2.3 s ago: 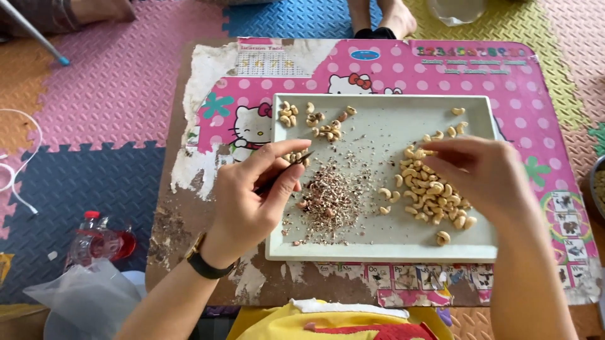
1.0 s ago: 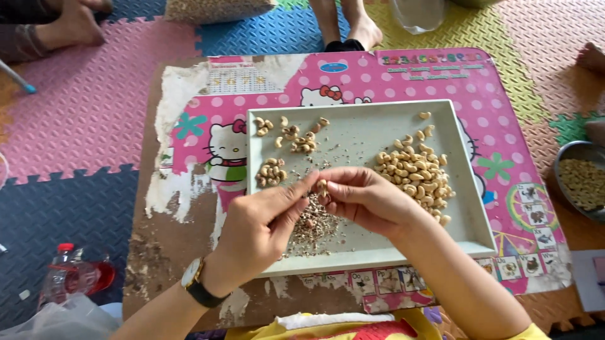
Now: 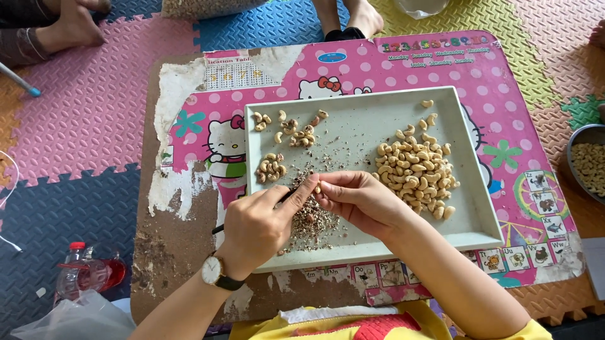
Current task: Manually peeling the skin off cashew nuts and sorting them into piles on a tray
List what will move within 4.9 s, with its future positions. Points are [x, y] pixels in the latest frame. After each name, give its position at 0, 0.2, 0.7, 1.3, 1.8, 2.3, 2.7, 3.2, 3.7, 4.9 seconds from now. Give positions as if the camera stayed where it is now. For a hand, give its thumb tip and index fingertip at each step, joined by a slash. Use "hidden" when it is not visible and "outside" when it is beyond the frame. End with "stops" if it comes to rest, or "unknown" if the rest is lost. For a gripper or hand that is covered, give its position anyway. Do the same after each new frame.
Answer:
left hand: [295, 197]/[315, 181] [299, 196]/[317, 177] [306, 198]/[321, 174] [299, 192]/[320, 173] [306, 198]/[324, 170] [300, 197]/[318, 176] [304, 198]/[323, 176] [297, 195]/[318, 179] [299, 196]/[317, 181] [310, 199]/[311, 202]

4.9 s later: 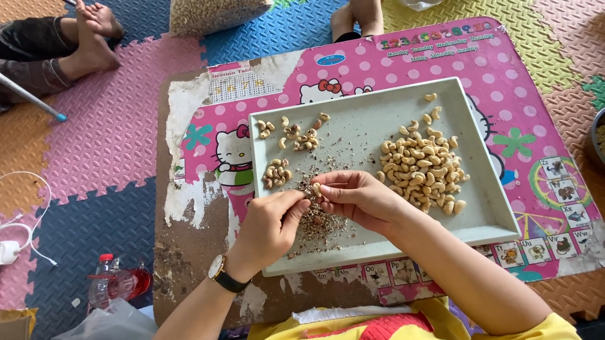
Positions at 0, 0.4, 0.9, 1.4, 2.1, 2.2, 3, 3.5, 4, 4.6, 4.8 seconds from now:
cashew nut: [317, 189] [314, 185] [315, 187] [315, 188] [316, 188] [316, 188] [316, 189] [316, 189] [318, 189] [316, 190] [338, 169]
left hand: [308, 199]/[310, 202] [303, 198]/[316, 176] [303, 199]/[318, 178] [302, 199]/[318, 179] [304, 202]/[322, 181] [304, 201]/[322, 181] [301, 200]/[312, 178] [301, 203]/[317, 184] [304, 201]/[321, 178] [297, 199]/[317, 177] [295, 199]/[309, 182]
right hand: [326, 188]/[317, 182] [326, 188]/[315, 177] [328, 193]/[317, 179] [326, 193]/[317, 180] [327, 195]/[317, 181] [327, 195]/[318, 181] [326, 196]/[316, 183] [324, 195]/[316, 183] [327, 192]/[315, 183] [328, 194]/[315, 186] [347, 173]/[341, 160]

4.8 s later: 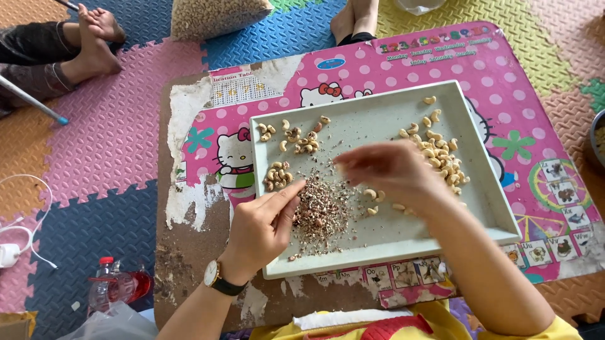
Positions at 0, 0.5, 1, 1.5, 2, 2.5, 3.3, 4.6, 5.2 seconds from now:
small black peeling knife: [281, 215] [307, 218] [287, 212] [285, 214] [284, 211] [286, 211] [287, 202] [289, 213] [286, 209]
cashew nut: [283, 145] [283, 145] [286, 146] [319, 190] stops
left hand: [297, 200]/[311, 183] [315, 219]/[308, 214] [301, 208]/[301, 184] [298, 211]/[308, 174] [301, 210]/[309, 174] [298, 211]/[312, 175] [294, 205]/[311, 173] [300, 211]/[316, 174] [291, 211]/[313, 174]
right hand: [349, 174]/[342, 162] [323, 148]/[314, 144] [291, 152]/[284, 142] [333, 191]/[317, 182] [330, 198]/[316, 187] [330, 197]/[318, 190] [328, 196]/[318, 187] stops

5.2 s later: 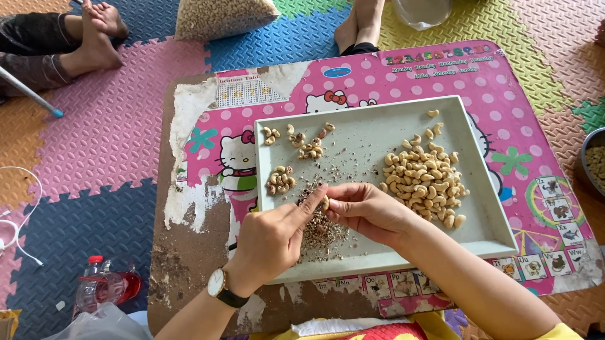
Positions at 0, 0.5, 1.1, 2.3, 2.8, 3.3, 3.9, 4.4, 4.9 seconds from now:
small black peeling knife: [292, 216] [294, 219] [294, 220] [293, 219] [286, 225] [258, 218] [303, 228] [284, 231] [287, 221]
cashew nut: [324, 203] [324, 203] [325, 204] [324, 198] [326, 200] [399, 168] hidden hidden hidden
cashew nut: [269, 141] [269, 141] [269, 141] [269, 141] [269, 141] [269, 141] [266, 144] [295, 149] [321, 192]
left hand: [297, 219]/[322, 183] [305, 216]/[322, 182] [307, 221]/[327, 184] [306, 209]/[325, 184] [302, 210]/[320, 181] [279, 200]/[285, 170] [308, 231]/[308, 221] [301, 220]/[307, 201] [306, 210]/[315, 178]
right hand: [336, 203]/[326, 195] [336, 205]/[324, 195] [336, 204]/[327, 195] [333, 199]/[321, 192] [336, 198]/[319, 188] [414, 178]/[402, 167] [278, 150]/[264, 143] [298, 163]/[295, 153] [329, 206]/[324, 183]

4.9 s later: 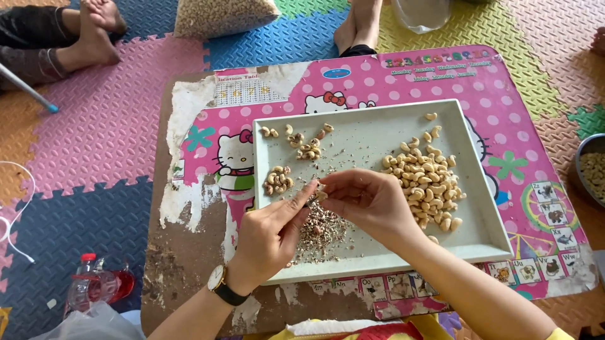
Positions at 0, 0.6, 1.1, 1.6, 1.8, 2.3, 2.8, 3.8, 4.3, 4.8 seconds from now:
left hand: [305, 212]/[315, 180] [299, 212]/[316, 186] [300, 212]/[316, 186] [303, 219]/[321, 193] [308, 218]/[316, 183] [305, 217]/[322, 183] [295, 214]/[320, 189] [309, 225]/[327, 191] [296, 209]/[318, 183] [299, 211]/[320, 182]
right hand: [328, 208]/[323, 185] [325, 215]/[326, 202] [325, 212]/[326, 201] [336, 195]/[328, 184] [335, 199]/[326, 183] [332, 200]/[323, 188] [332, 203]/[324, 192] [333, 205]/[329, 200] [332, 203]/[323, 196] [332, 202]/[324, 197]

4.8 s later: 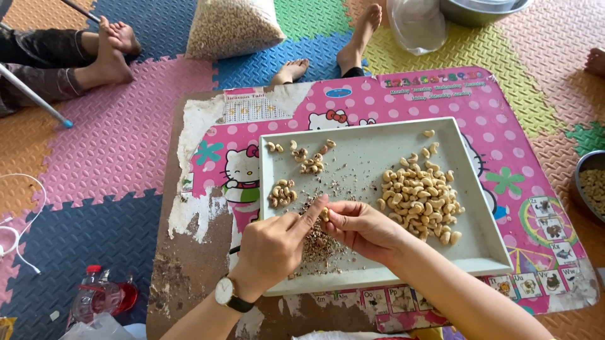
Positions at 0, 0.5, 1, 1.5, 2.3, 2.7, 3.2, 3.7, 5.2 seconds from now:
small black peeling knife: [293, 226] [285, 235] [291, 239] [294, 236] [292, 232] [294, 239] [294, 237] [290, 230] [294, 236]
left hand: [302, 222]/[322, 194] [306, 228]/[317, 196] [308, 229]/[320, 195] [307, 233]/[321, 198] [299, 228]/[321, 197] [306, 232]/[325, 198] [306, 228]/[322, 194] [293, 227]/[319, 197] [302, 235]/[324, 209]
right hand: [334, 215]/[326, 210] [338, 212]/[328, 203] [330, 222]/[321, 206] [334, 223]/[329, 209] [332, 224]/[326, 213] [330, 228]/[327, 213] [329, 227]/[322, 213] [328, 230]/[321, 217] [326, 233]/[324, 213]

